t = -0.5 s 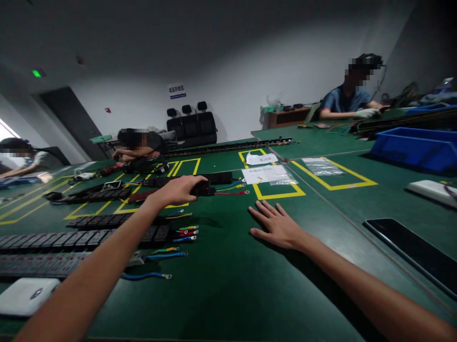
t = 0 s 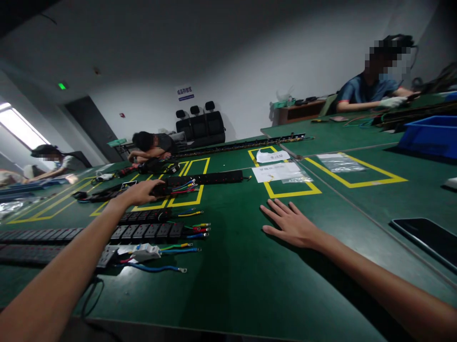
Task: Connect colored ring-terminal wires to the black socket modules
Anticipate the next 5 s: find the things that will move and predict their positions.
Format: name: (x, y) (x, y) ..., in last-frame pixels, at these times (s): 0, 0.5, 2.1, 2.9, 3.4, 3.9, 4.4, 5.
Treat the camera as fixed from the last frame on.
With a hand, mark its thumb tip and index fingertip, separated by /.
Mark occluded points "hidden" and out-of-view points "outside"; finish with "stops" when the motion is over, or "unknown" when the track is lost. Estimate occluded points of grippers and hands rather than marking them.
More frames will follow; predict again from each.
short black socket module with colored wires: (180, 191) (164, 194) stops
long black socket module strip with colored wires: (131, 218) (131, 218) (132, 218) (144, 213) (163, 212) (186, 211) stops

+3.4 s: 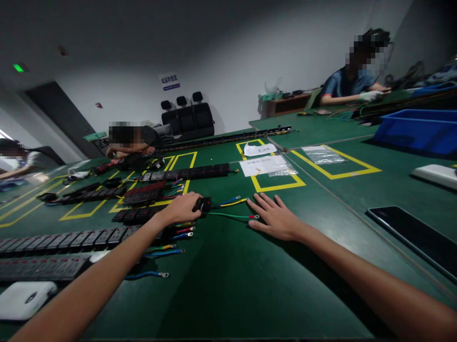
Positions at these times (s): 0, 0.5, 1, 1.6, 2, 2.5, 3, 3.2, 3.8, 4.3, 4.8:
long black socket module strip with colored wires: (142, 212) (167, 209) (166, 207) (165, 208) (164, 208) stops

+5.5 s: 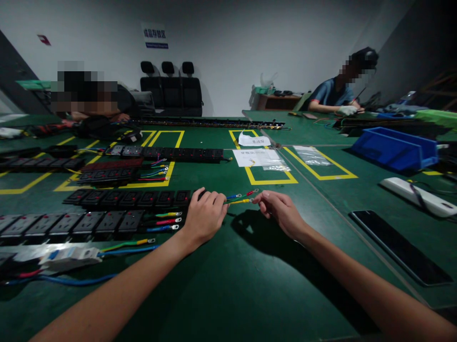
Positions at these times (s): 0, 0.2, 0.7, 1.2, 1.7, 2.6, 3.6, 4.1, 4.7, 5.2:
left hand: (226, 204)/(225, 203) (225, 203)/(225, 201) (224, 204)/(225, 202) (226, 211)/(222, 209) (228, 213)/(225, 202) (228, 217)/(224, 200) (227, 212)/(224, 208) (228, 220)/(224, 209) (227, 213)/(223, 208) (227, 211)/(224, 206)
right hand: (261, 192)/(254, 203) (260, 192)/(253, 204) (260, 191)/(253, 204) (259, 191)/(253, 206) (259, 192)/(253, 207) (265, 189)/(261, 194) (263, 190)/(260, 196) (263, 190)/(260, 198) (262, 191)/(259, 198) (260, 192)/(256, 198)

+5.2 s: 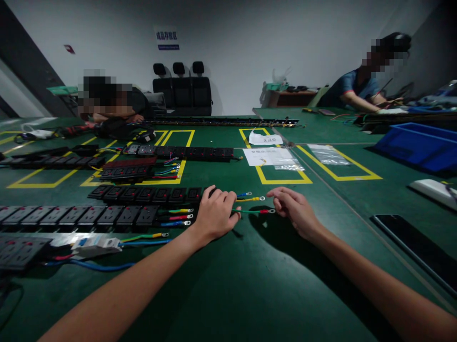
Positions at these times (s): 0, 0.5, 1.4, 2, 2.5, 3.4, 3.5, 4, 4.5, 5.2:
right hand: (272, 191)/(267, 197) (268, 207)/(258, 198) (264, 204)/(259, 203) (262, 205)/(259, 204) (269, 194)/(261, 204) (267, 195)/(266, 206) (267, 195)/(267, 207) (268, 194)/(266, 209) (265, 203)/(262, 211) (263, 213)/(262, 209)

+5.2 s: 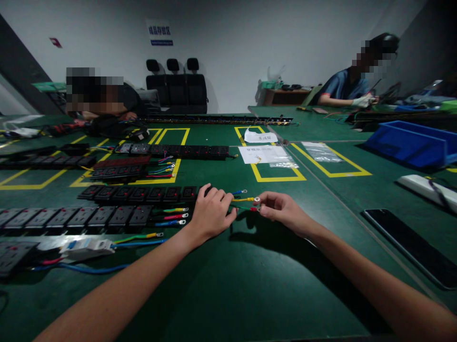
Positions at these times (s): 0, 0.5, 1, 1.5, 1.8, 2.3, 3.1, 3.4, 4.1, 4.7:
right hand: (257, 211)/(256, 207) (259, 199)/(261, 208) (261, 194)/(262, 207) (262, 191)/(264, 198) (263, 196)/(264, 200) (265, 202)/(264, 207) (265, 198)/(267, 203) (263, 196)/(264, 200) (262, 196)/(262, 201) (259, 198)/(260, 202)

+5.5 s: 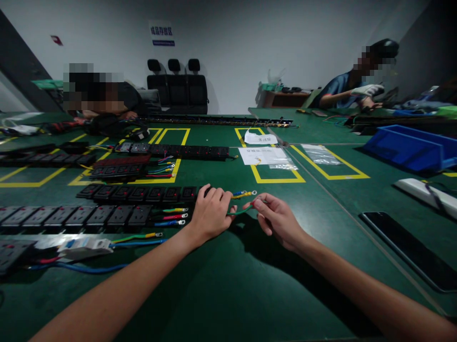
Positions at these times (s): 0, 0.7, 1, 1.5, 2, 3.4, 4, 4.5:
right hand: (254, 200)/(256, 207) (252, 201)/(254, 207) (253, 200)/(257, 206) (257, 202)/(260, 205) (260, 201)/(259, 203) (261, 196)/(261, 195) (262, 198)/(259, 208) (266, 195)/(261, 209)

